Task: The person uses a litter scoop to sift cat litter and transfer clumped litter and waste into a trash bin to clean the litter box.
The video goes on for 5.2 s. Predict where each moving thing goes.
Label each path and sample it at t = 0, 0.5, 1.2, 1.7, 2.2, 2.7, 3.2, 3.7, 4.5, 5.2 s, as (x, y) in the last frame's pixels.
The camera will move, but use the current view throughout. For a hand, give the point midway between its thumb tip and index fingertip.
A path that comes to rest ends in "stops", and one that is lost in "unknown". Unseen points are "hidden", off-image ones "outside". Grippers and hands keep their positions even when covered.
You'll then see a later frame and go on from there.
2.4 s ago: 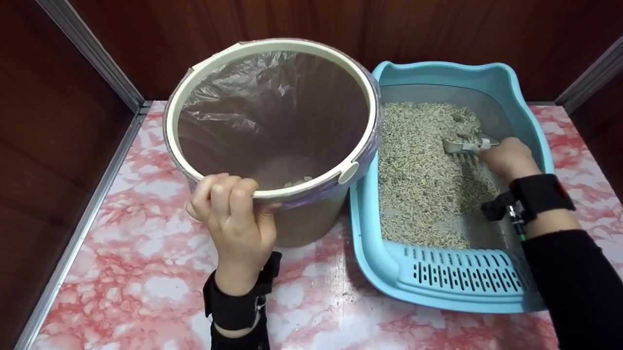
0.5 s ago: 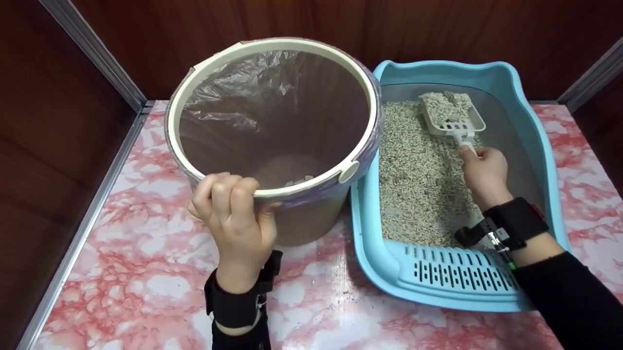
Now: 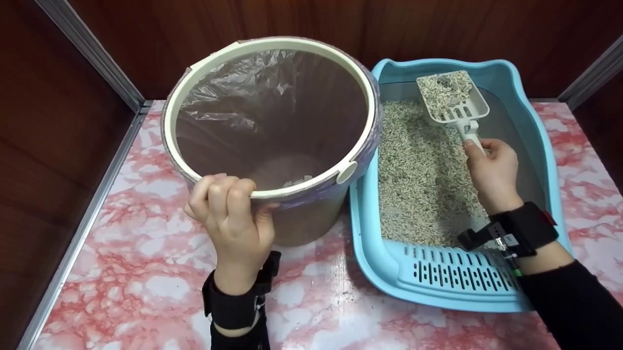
white slotted litter scoop: (455, 103) (450, 104) (443, 105) (448, 101) (447, 99) (446, 103) (447, 106) (441, 107) (441, 105) hidden

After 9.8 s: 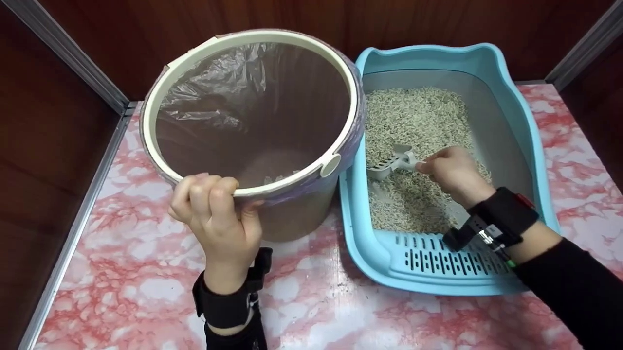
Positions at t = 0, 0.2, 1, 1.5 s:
white slotted litter scoop: (392, 163) (389, 158) (382, 144) (386, 139)
right hand: (422, 165) (416, 161) (394, 147) (408, 146)

